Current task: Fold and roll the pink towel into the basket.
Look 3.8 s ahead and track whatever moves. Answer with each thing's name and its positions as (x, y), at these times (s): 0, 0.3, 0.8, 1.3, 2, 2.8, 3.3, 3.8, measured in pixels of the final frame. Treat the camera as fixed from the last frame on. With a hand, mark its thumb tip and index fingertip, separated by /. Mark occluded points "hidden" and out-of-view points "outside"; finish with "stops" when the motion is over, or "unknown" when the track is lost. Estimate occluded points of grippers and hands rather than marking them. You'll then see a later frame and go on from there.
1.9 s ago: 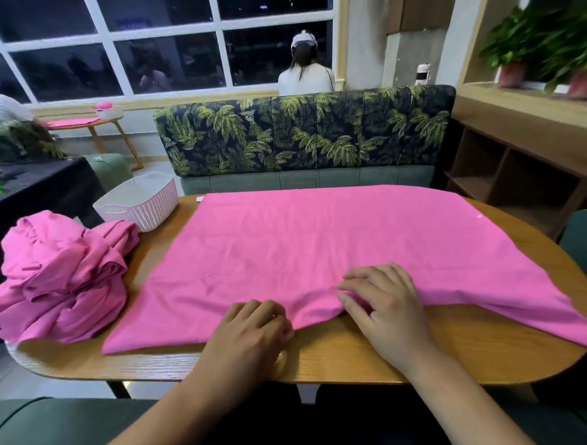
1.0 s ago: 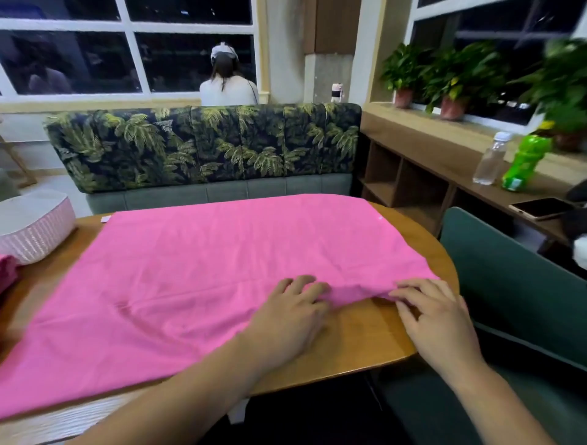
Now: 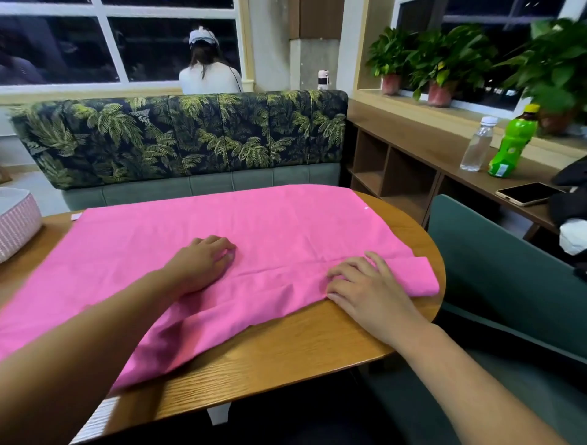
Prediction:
pink towel: (220, 257) (215, 258) (214, 268) (210, 273) (211, 273) (218, 277) (216, 280) (219, 288)
left hand: (231, 256)/(233, 250) (231, 256)/(233, 250) (229, 255)/(232, 252) (232, 272)/(236, 266) (246, 313)/(244, 276) (229, 310)/(221, 278) (80, 354)/(78, 316) (75, 377)/(68, 332)
right hand: (330, 296)/(328, 293) (309, 301)/(310, 300) (334, 321)/(334, 321) (331, 343)/(337, 345) (346, 292)/(340, 285) (316, 293)/(319, 266) (248, 319)/(254, 281) (247, 340)/(260, 291)

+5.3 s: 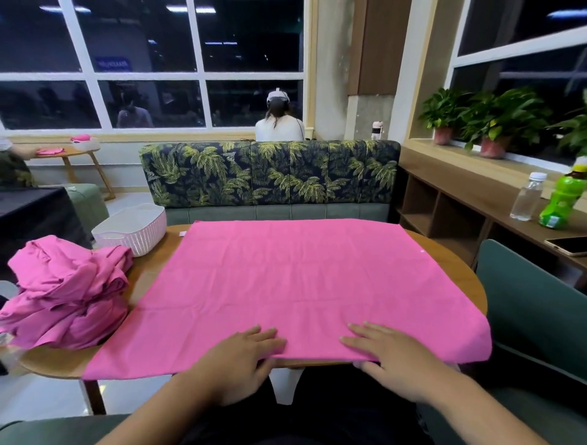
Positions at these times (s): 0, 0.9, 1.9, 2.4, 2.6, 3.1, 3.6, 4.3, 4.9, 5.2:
pink towel: (293, 284) (297, 291) (293, 256) (299, 258) (302, 263) (313, 277) (308, 277) (307, 272) stops
left hand: (272, 359)/(285, 337) (182, 315)/(177, 317) (273, 252)/(273, 242) (229, 243)/(221, 237) (229, 248)/(218, 242) (217, 250)/(217, 250) (200, 245)/(197, 246) (201, 241)/(199, 242) (194, 233)/(193, 239) (199, 240)/(192, 236)
right hand: (355, 358)/(339, 333) (435, 293)/(431, 301) (304, 240)/(303, 236) (319, 246)/(326, 235) (325, 249)/(332, 237) (327, 248)/(328, 241) (337, 240)/(340, 240) (343, 230)/(341, 231) (341, 233)/(340, 235) (316, 247)/(316, 243)

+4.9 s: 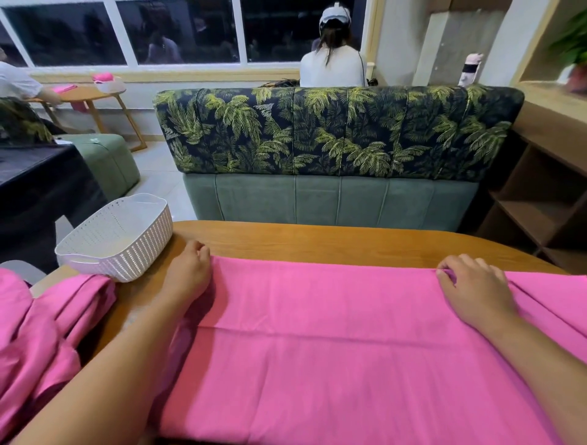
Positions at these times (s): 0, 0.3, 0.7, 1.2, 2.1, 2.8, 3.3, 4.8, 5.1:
pink towel: (385, 344) (383, 346) (387, 347) (386, 344) (384, 350) (371, 357) (374, 358) (407, 327) (404, 326)
left hand: (206, 252)/(204, 259) (211, 265)/(202, 256) (323, 285)/(319, 266) (241, 277)/(228, 257) (267, 362)/(245, 308) (280, 387)/(273, 323) (338, 383)/(311, 319) (416, 267)/(412, 267) (419, 266)/(415, 263)
right hand: (443, 271)/(440, 273) (400, 299)/(398, 284) (385, 308)/(385, 275) (378, 312)/(384, 274) (333, 356)/(343, 307) (352, 432)/(373, 354) (493, 424)/(485, 376) (562, 273)/(568, 283) (509, 303)/(500, 295)

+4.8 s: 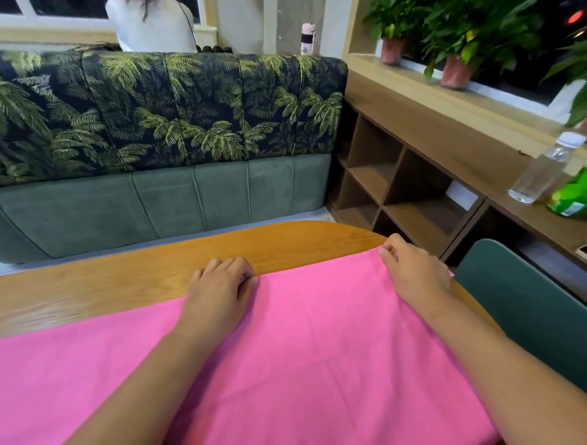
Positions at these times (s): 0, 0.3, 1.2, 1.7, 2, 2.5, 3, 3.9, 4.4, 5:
pink towel: (252, 358) (242, 366) (227, 371) (182, 424) outside outside outside outside outside outside
left hand: (254, 279)/(249, 281) (255, 279)/(252, 275) (273, 302)/(276, 280) (244, 421)/(244, 364) outside outside outside outside outside outside
right hand: (384, 247)/(389, 256) (338, 304)/(334, 292) (348, 292)/(346, 257) (298, 367)/(299, 321) outside outside/(446, 396) outside outside outside outside

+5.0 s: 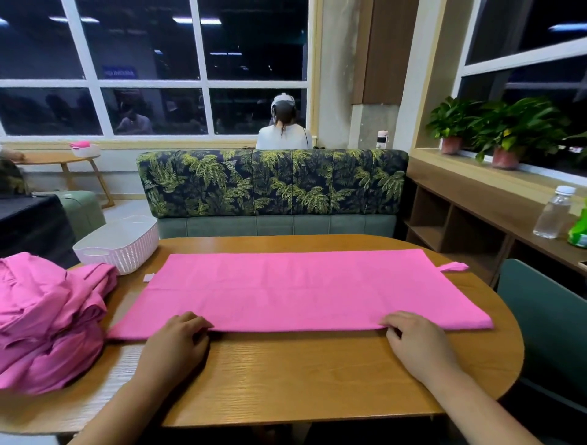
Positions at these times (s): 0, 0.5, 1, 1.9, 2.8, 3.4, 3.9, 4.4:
pink towel: (298, 290) (299, 296) (294, 266) (302, 273) (302, 269) stops
left hand: (205, 339)/(212, 330) (185, 354)/(194, 343) (188, 273)/(189, 268) (197, 256)/(194, 262) (277, 262)/(278, 260) (210, 270)/(203, 254) (228, 258)/(227, 255) (288, 277)/(288, 259)
right hand: (391, 327)/(378, 320) (390, 333)/(379, 330) (385, 259)/(377, 258) (355, 250)/(353, 253) (295, 269)/(301, 251) (297, 269)/(300, 252) (292, 271)/(301, 253) (355, 268)/(360, 252)

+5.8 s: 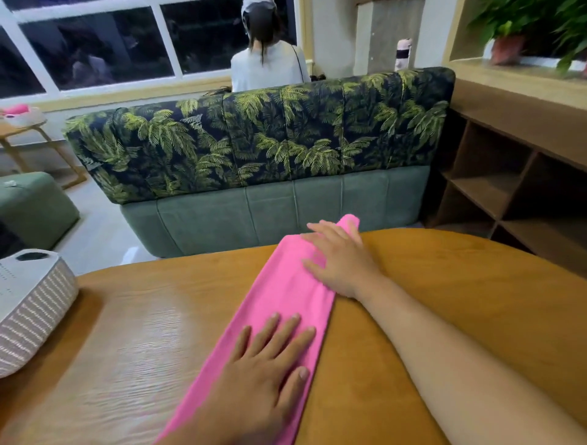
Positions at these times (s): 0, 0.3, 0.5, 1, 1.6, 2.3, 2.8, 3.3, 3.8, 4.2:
pink towel: (266, 335) (278, 325) (285, 327) (284, 345) (272, 441) outside outside outside outside outside
left hand: (306, 364)/(315, 328) (314, 270)/(313, 247) (310, 240)/(306, 227) (307, 272)/(306, 250) (299, 438)/(309, 392) outside outside outside outside outside
right hand: (305, 258)/(303, 238) (358, 223)/(348, 218) (352, 225)/(343, 223) (333, 266)/(322, 258) outside outside outside outside outside outside

